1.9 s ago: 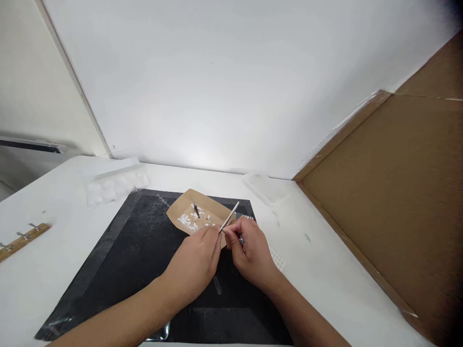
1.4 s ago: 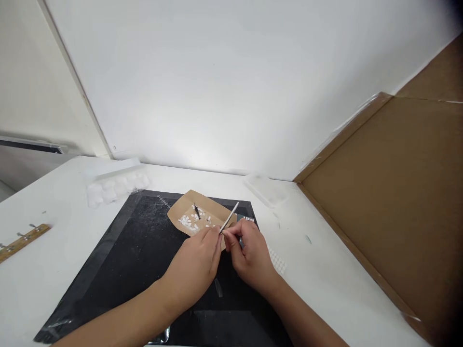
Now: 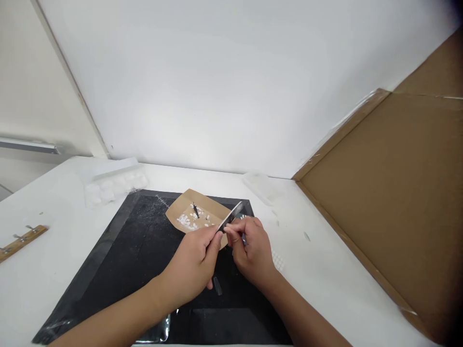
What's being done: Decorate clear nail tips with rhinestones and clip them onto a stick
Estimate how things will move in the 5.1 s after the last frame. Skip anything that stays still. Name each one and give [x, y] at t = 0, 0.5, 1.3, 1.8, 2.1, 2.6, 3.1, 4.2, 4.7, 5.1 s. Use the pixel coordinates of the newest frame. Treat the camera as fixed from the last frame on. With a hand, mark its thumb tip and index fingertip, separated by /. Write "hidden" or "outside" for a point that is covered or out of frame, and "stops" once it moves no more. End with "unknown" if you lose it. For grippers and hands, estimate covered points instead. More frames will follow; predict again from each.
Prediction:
left hand: [224, 233]/[219, 253] [225, 232]/[216, 257] [223, 232]/[215, 257] [221, 233]/[213, 258] [221, 232]/[211, 259] [222, 234]/[216, 259] [220, 232]/[211, 258] [218, 243]/[225, 236] [216, 241]/[223, 227] [215, 243]/[221, 228]

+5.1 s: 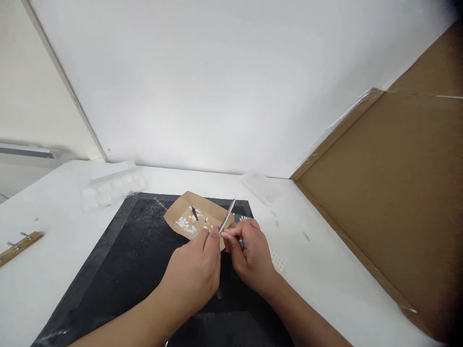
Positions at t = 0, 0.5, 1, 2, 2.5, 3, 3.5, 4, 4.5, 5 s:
dark curved nail file: [223, 226] [222, 226] [203, 218] [199, 214] stops
clear nail tip: [223, 233] [223, 231] [241, 220] [249, 216] [239, 218] [234, 223] [232, 228] [228, 237] [231, 243] [231, 244]
left hand: [214, 247]/[221, 231] [212, 246]/[218, 230] [202, 226]/[198, 220] [213, 246]/[213, 250] [210, 238]/[204, 244] [204, 217]/[208, 218] [204, 221]/[213, 218] [223, 234]/[232, 226] [228, 241]/[223, 220] [231, 240]/[221, 225]
right hand: [227, 229]/[229, 241] [226, 230]/[230, 241] [243, 222]/[245, 229] [253, 216]/[253, 216] [242, 218]/[244, 218] [238, 222]/[238, 225] [233, 227]/[238, 233] [231, 238]/[235, 247] [233, 243]/[243, 256] [231, 240]/[243, 254]

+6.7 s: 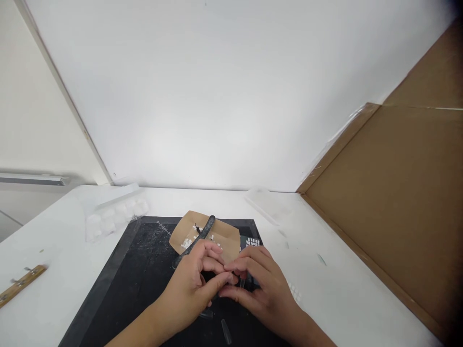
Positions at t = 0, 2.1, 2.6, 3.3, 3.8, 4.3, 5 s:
clear nail tip: [225, 278] [242, 246] [242, 244] [241, 245] [240, 250] stops
wooden stick with metal nail holders: [17, 286] [17, 286] [55, 306] outside [193, 336] [191, 325] [212, 315]
right hand: [222, 287]/[227, 269] [240, 251]/[241, 240] [242, 249]/[243, 239] [242, 250]/[243, 241] [241, 255]/[242, 243] stops

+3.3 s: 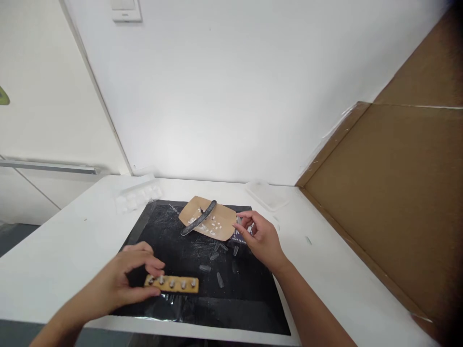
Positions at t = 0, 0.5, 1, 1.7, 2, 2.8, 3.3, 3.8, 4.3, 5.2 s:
clear nail tip: [236, 220] [234, 223] [234, 222] [234, 223] [233, 224] [231, 225] [229, 229] stops
wooden stick with metal nail holders: [172, 284] [196, 280] [194, 270] [210, 268] [215, 280] [216, 276] [217, 276] [218, 275] [218, 274] [220, 279]
left hand: [155, 284]/[163, 265] [187, 284]/[186, 268] [183, 276]/[182, 264] [204, 273]/[201, 264] [207, 287]/[204, 274] [207, 298]/[214, 270] [218, 285]/[221, 274] [218, 280]/[220, 275] [218, 279]/[222, 273] [226, 283]/[228, 277]
right hand: [236, 223]/[238, 217] [234, 226]/[236, 218] [234, 226]/[236, 218] [234, 227]/[236, 219] [233, 228]/[234, 220] [231, 229]/[233, 221] [230, 233]/[231, 225] stops

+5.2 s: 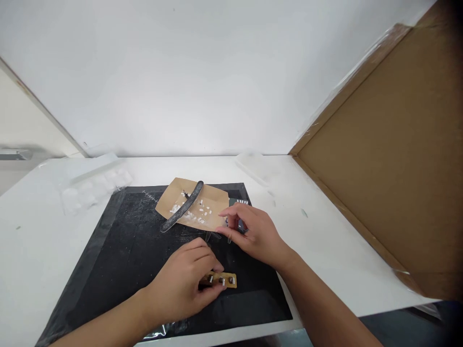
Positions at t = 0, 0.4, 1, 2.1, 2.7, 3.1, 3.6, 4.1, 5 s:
clear nail tip: [218, 222] [219, 221] [218, 222] [208, 255] [210, 245] [210, 247] [210, 250] [195, 279] [194, 276]
left hand: [220, 282]/[222, 275] [221, 279]/[222, 277] [222, 287]/[223, 284] [200, 298]/[193, 276] [197, 280]/[195, 285] [197, 286]/[196, 283] [195, 279]/[196, 280] [188, 280]/[181, 272] [187, 277]/[182, 273]
right hand: [219, 228]/[221, 216] [219, 227]/[221, 215] [220, 227]/[221, 216] [201, 275]/[207, 248] [204, 263]/[209, 241] [203, 264]/[208, 243] [202, 269]/[208, 246] [187, 310]/[192, 271] [183, 301]/[197, 268]

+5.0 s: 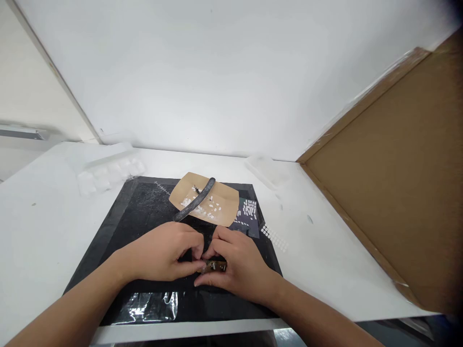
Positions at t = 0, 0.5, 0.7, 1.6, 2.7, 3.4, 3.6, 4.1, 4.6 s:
clear nail tip: hidden hidden hidden hidden [213, 246] [213, 246] [213, 246] [216, 244] [233, 216]
left hand: [199, 266]/[195, 261] [204, 274]/[203, 269] [206, 275]/[207, 272] [207, 276]/[204, 277] [186, 215]/[198, 214] [185, 205]/[189, 204] [187, 209]/[192, 208] [187, 209]/[192, 208] [190, 208]/[192, 204]
right hand: [194, 288]/[208, 259] [196, 293]/[212, 260] [199, 288]/[210, 254] [220, 238]/[227, 233] [217, 253]/[213, 239] [213, 254]/[210, 235] [213, 252]/[209, 236] [217, 244]/[218, 244] [235, 214]/[234, 214]

